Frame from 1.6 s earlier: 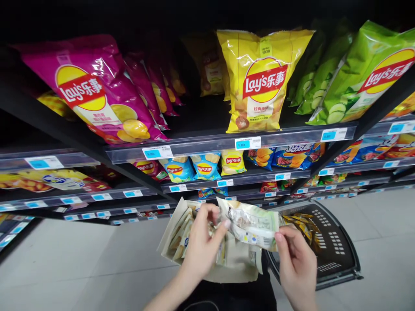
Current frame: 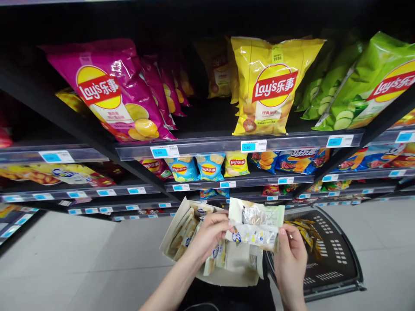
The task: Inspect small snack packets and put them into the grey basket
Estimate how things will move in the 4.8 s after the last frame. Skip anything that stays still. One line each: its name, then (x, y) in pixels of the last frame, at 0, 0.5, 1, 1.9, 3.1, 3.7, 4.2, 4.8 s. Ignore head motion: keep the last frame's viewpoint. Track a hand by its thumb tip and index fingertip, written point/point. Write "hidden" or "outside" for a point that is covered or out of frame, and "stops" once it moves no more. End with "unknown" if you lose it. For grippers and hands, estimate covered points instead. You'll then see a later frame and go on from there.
small cream snack packet with blue logo: (255, 225) (251, 233) (256, 247) (249, 242) (244, 232) (250, 235) (263, 256) (255, 251)
left hand: (235, 222)/(232, 233) (242, 233)/(241, 225) (248, 246)/(246, 239) (241, 245)/(247, 246) (231, 238)/(239, 240) (235, 228)/(236, 226) (228, 234)/(233, 241) (231, 238)/(228, 218)
right hand: (281, 231)/(281, 230) (268, 237)/(265, 237) (259, 245)/(259, 248) (263, 245)/(265, 251) (262, 233)/(253, 227) (267, 240)/(260, 228) (282, 258)/(274, 251) (286, 269)/(280, 259)

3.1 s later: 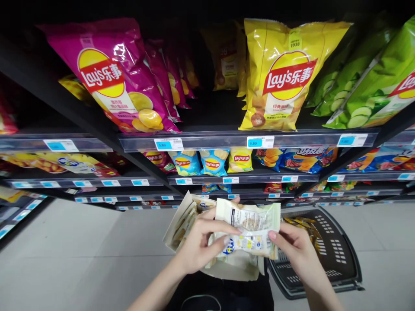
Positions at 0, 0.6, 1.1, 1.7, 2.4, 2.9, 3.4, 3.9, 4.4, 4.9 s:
small cream snack packet with blue logo: hidden hidden hidden hidden (273, 255) (281, 248) (300, 252) (308, 256) (283, 254) (273, 245)
left hand: (235, 235)/(243, 237) (240, 225)/(240, 223) (232, 230)/(236, 237) (236, 235)/(233, 214) (232, 245)/(228, 244) (233, 236)/(233, 228) (233, 241)/(236, 244) (242, 246)/(238, 245) (244, 248)/(236, 223) (244, 250)/(237, 229)
right hand: (268, 231)/(257, 225) (271, 238)/(264, 226) (287, 257)/(279, 250) (291, 268)/(285, 258) (269, 255)/(266, 258) (268, 246)/(263, 246) (284, 259)/(278, 256) (289, 268)/(291, 272) (275, 260)/(265, 243) (269, 257)/(262, 241)

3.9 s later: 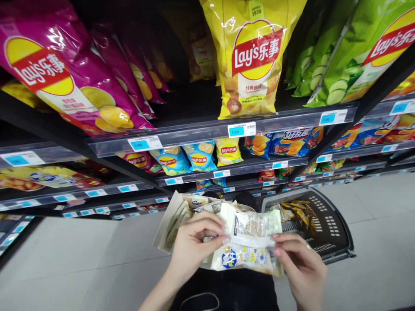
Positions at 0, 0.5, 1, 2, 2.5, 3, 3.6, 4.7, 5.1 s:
small cream snack packet with blue logo: (248, 239) (238, 240) (234, 237) (286, 213) (278, 214) stops
small cream snack packet with blue logo: hidden hidden hidden (212, 241) (213, 235) (216, 237) (206, 218) (241, 238) (239, 241)
left hand: (228, 236)/(223, 236) (229, 239)/(222, 216) (229, 241)/(222, 221) (221, 221)/(223, 208) (204, 237)/(202, 226) (200, 239)/(207, 229) (190, 224)/(190, 207) (234, 244)/(229, 234) (237, 244)/(235, 242)
right hand: (276, 250)/(278, 254) (263, 245)/(255, 230) (258, 243)/(252, 229) (300, 227)/(300, 219) (282, 215)/(284, 216) (280, 218)/(280, 222) (262, 225)/(257, 223) (255, 243)/(254, 230) (251, 243)/(249, 236)

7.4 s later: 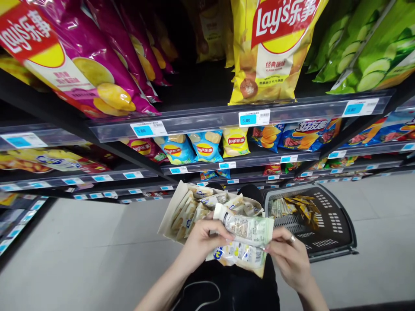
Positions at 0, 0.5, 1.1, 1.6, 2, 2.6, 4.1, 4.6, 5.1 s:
small cream snack packet with blue logo: (241, 239) (246, 230) (246, 228) (244, 222) (245, 223) (243, 229) (244, 236) (239, 236) (240, 244)
left hand: (232, 240)/(233, 241) (235, 230)/(238, 235) (234, 226)/(236, 231) (233, 224)/(240, 231) (230, 222)/(229, 232) (218, 225)/(220, 230) (231, 234)/(229, 238) (218, 214)/(212, 237) (213, 220)/(212, 238)
right hand: (270, 245)/(262, 252) (268, 238)/(267, 245) (270, 246)/(260, 248) (261, 227)/(270, 225) (264, 224)/(262, 222) (264, 226)/(263, 223) (263, 235)/(262, 230) (266, 231)/(263, 233) (266, 251)/(266, 248)

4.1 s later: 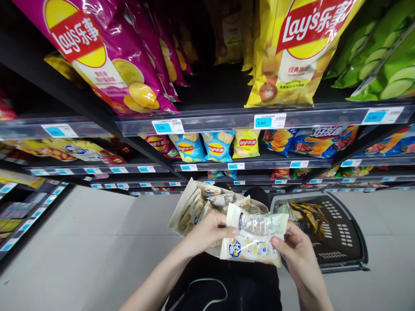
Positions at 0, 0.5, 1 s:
left hand: (241, 233)/(238, 236) (231, 211)/(223, 234) (228, 217)/(224, 234)
right hand: (272, 237)/(272, 232) (276, 233)/(273, 235) (277, 252)/(277, 250)

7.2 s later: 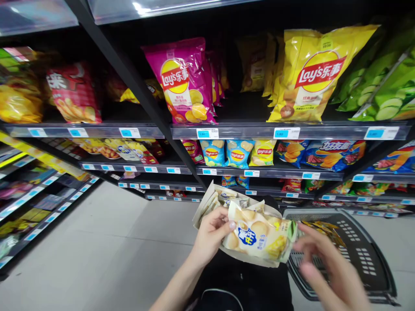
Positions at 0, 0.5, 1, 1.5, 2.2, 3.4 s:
small cream snack packet with blue logo: (259, 235) (262, 227) (277, 233) (283, 232) (286, 234) (294, 221)
left hand: (235, 223)/(233, 222) (252, 214)/(249, 213) (255, 220)/(255, 223) (263, 226)/(256, 223) (267, 229)/(261, 221) unknown
right hand: (301, 265)/(300, 246) (287, 229)/(286, 236) (308, 250)/(306, 251) (313, 252)/(314, 257) (307, 247)/(309, 248) (297, 224)/(299, 225)

